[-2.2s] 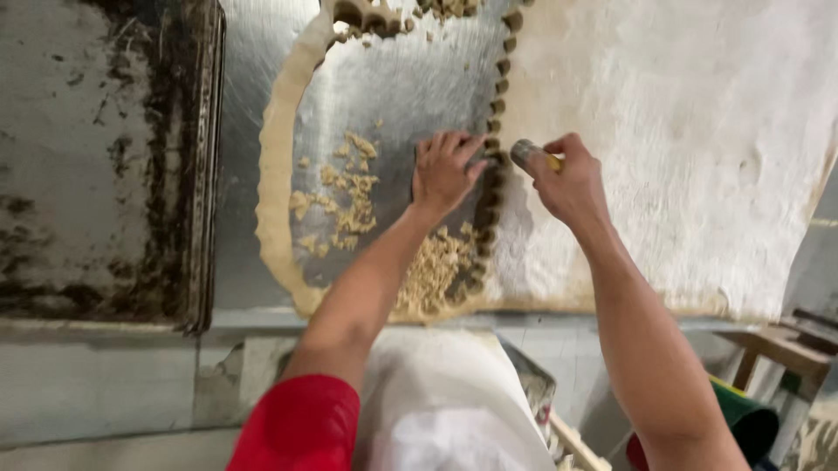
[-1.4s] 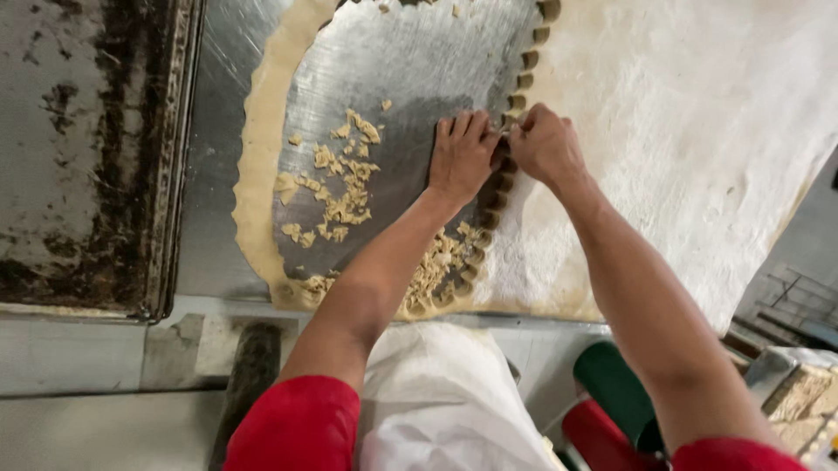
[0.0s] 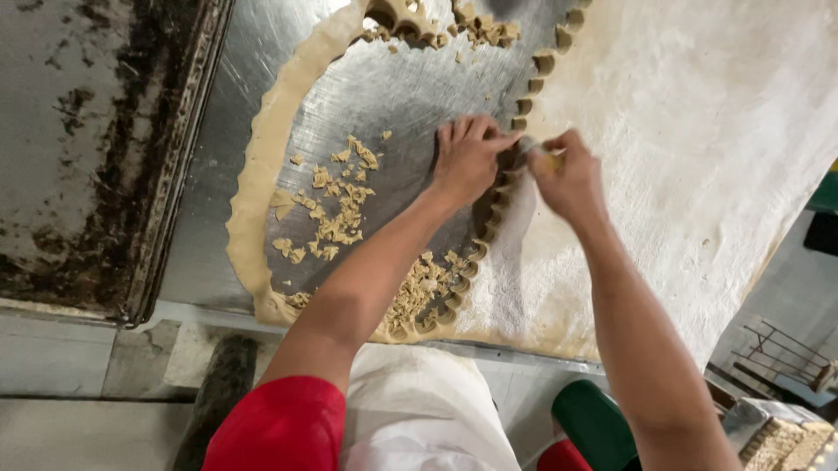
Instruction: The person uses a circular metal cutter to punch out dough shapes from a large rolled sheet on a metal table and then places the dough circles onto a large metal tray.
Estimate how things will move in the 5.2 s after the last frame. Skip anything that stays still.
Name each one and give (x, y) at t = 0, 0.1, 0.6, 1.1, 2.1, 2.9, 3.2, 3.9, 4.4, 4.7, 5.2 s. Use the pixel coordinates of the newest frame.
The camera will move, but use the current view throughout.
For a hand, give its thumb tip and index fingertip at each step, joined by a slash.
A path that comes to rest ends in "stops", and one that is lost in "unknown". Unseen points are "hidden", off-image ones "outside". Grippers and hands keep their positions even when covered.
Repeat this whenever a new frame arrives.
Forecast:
metal tube cutter with yellow taped handle: (540, 154) (540, 144) (517, 139) (443, 230) (486, 304) (476, 322) (478, 340) (461, 316) (464, 316) (460, 315) (455, 315)
stack of dough circles: hidden hidden hidden hidden (361, 330) (123, 276) (106, 270) (93, 277) (85, 290) (85, 284) (106, 308)
left hand: (488, 151)/(520, 137) (499, 143)/(524, 132) (497, 143)/(503, 139) (435, 199)/(452, 173) (369, 254)/(411, 238) (137, 265)/(133, 237) (103, 269)/(96, 231) (69, 285)/(79, 240) (55, 281)/(53, 253) (62, 276)/(59, 239) (139, 297)/(141, 269)
right hand: (529, 154)/(543, 152) (535, 144)/(552, 142) (516, 131)/(528, 133) (454, 240)/(455, 227) (526, 317)/(543, 278) (505, 332)/(510, 310) (500, 344)/(511, 316) (481, 319)/(487, 301) (478, 320)/(488, 312) (475, 316)/(483, 312) (471, 317)/(479, 313)

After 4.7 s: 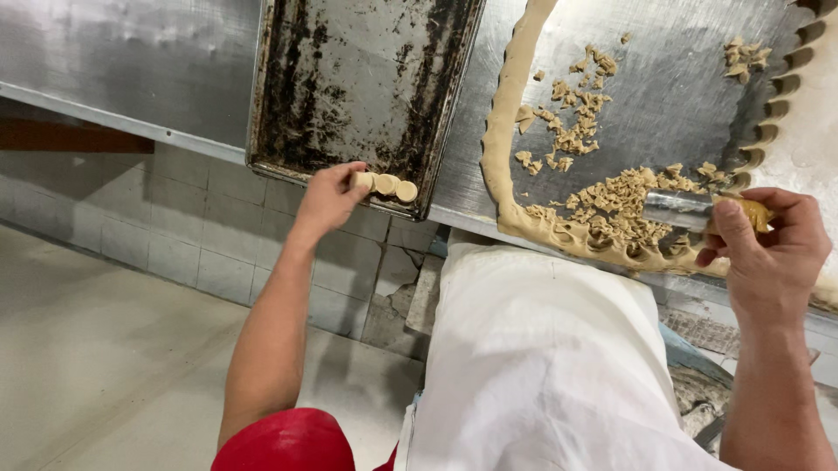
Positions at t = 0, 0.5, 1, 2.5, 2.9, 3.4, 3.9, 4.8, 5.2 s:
metal tube cutter with yellow taped handle: (706, 213) (698, 217) (701, 216) (702, 213) (754, 212) (806, 176) outside outside outside
stack of dough circles: (382, 184) (398, 189) (400, 192) (384, 185) (408, 192) (387, 191) stops
left hand: (367, 187)/(367, 165) (408, 200)/(410, 179) (406, 205)/(412, 184) (371, 177)/(367, 150) (405, 201)/(407, 187) (573, 201)/(573, 157) (814, 28)/outside (819, 16)/outside (797, 4)/outside
right hand: (729, 211)/(742, 209) (723, 215)/(735, 214) (725, 211)/(736, 209) (728, 211)/(736, 210) (760, 208)/(806, 220) (794, 175)/(823, 164) outside outside outside

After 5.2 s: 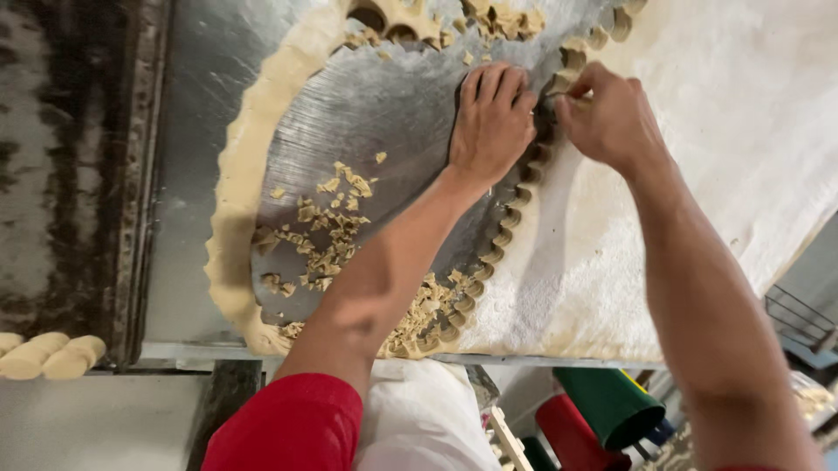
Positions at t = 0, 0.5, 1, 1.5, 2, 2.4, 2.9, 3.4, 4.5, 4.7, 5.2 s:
metal tube cutter with yellow taped handle: (560, 105) (588, 93) (556, 88) (494, 385) outside (472, 353) (465, 336) (463, 322) (522, 299) (501, 323) (472, 314)
stack of dough circles: hidden hidden hidden (424, 309) (424, 358) (100, 354) outside outside outside stops
left hand: (528, 109)/(531, 91) (543, 98)/(573, 71) (541, 102)/(553, 67) (454, 273)/(499, 283) (415, 320)/(471, 315) (77, 305)/(148, 273) outside outside (302, 300)/(301, 273) (451, 326)/(457, 304) (452, 336)/(450, 314)
right hand: (561, 103)/(577, 95) (589, 90)/(608, 80) (564, 112)/(563, 91) (498, 410)/(526, 393) outside (533, 395)/(542, 348) (500, 356)/(500, 317) (490, 342)/(477, 326) (514, 298)/(531, 282) (501, 328)/(512, 317) (474, 311)/(486, 305)

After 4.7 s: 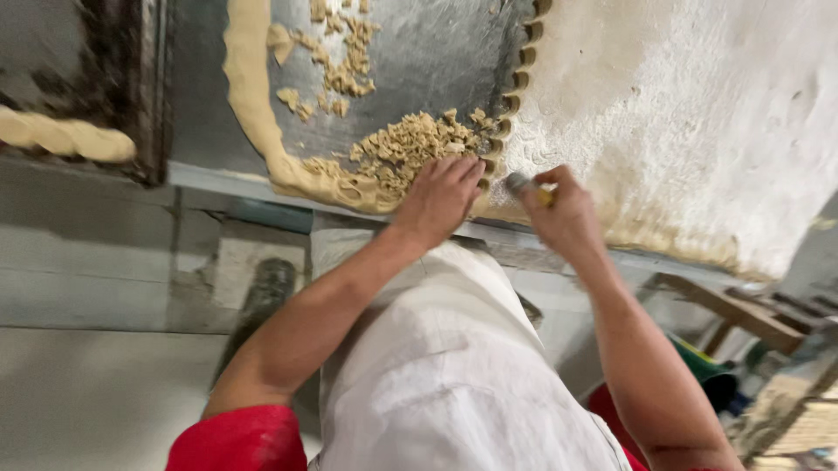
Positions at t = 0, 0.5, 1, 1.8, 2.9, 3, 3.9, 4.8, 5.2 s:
metal tube cutter with yellow taped handle: (528, 191) (498, 196) (530, 184) (512, 186) (423, 188) (386, 173) (519, 55) (412, 119) (440, 172)
stack of dough circles: hidden hidden hidden hidden hidden (347, 176) (357, 99) (82, 82) outside
left hand: (474, 188)/(478, 165) (477, 208)/(473, 184) (484, 194)/(500, 167) (484, 178)/(488, 168) (425, 149)/(455, 141) (371, 129)/(411, 133) (324, 44)/(398, 55) (46, 78)/(107, 39) outside
right hand: (528, 192)/(540, 188) (499, 188)/(512, 187) (523, 189)/(534, 180) (504, 184)/(514, 172) (426, 208)/(427, 174) (400, 206)/(408, 161) (590, 58)/(585, 10) (375, 114)/(391, 78) (413, 160)/(431, 143)

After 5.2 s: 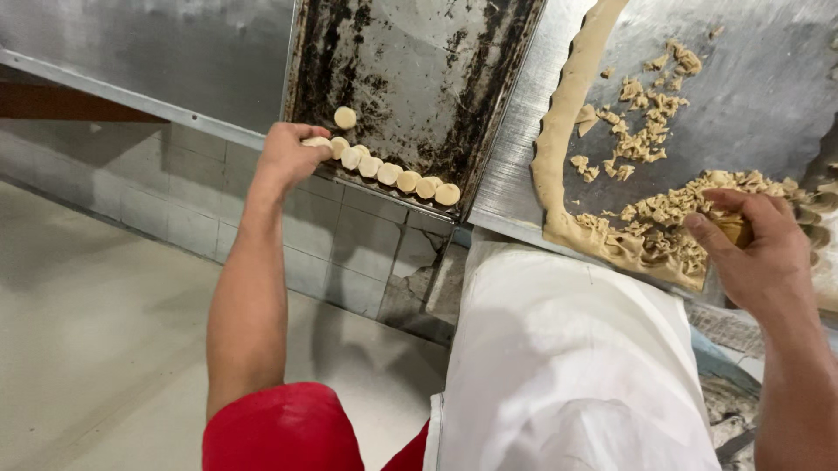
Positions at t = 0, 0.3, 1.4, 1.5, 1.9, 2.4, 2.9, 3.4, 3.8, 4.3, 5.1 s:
metal tube cutter with yellow taped handle: (724, 238) (728, 243) (691, 266) (688, 275) (747, 237) outside outside outside outside outside outside
left hand: (325, 149)/(325, 136) (333, 151)/(337, 133) (297, 164)/(305, 121) (329, 138)/(332, 98) (323, 164)/(328, 140) (523, 166)/(533, 136) (803, 222)/(821, 212) (793, 213)/(798, 215) (819, 204)/outside (817, 202)/(827, 195) (831, 184)/(831, 180)
right hand: (691, 223)/(713, 206) (690, 228)/(714, 210) (684, 230)/(696, 219) (686, 233)/(689, 226) (738, 257)/(756, 254) outside outside outside outside outside outside

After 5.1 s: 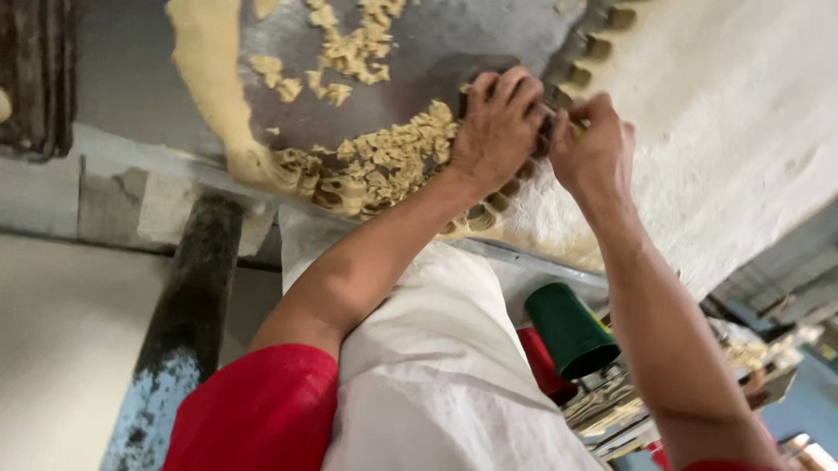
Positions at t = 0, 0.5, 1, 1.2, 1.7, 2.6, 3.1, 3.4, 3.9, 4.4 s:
metal tube cutter with yellow taped handle: (564, 128) (424, 208) (512, 212) (486, 217) (530, 214) (544, 175) (601, 142) (597, 111) (568, 106) (608, 92)
stack of dough circles: hidden hidden (322, 143) (4, 4) outside outside outside stops
left hand: (532, 115)/(534, 110) (431, 150)/(473, 143) (333, 85)/(388, 83) (99, 17)/outside outside outside (264, 28)/(273, 13) (548, 101)/(570, 88) (535, 103)/(540, 93) (562, 81)/(586, 67)
right hand: (559, 112)/(573, 117) (411, 226)/(433, 203) (520, 258)/(598, 198) (493, 231)/(546, 198) (508, 235)/(491, 253) (536, 193)/(522, 209) (601, 143)/(616, 142) (595, 107)/(616, 109) (571, 96)/(584, 94) (606, 94)/(623, 89)

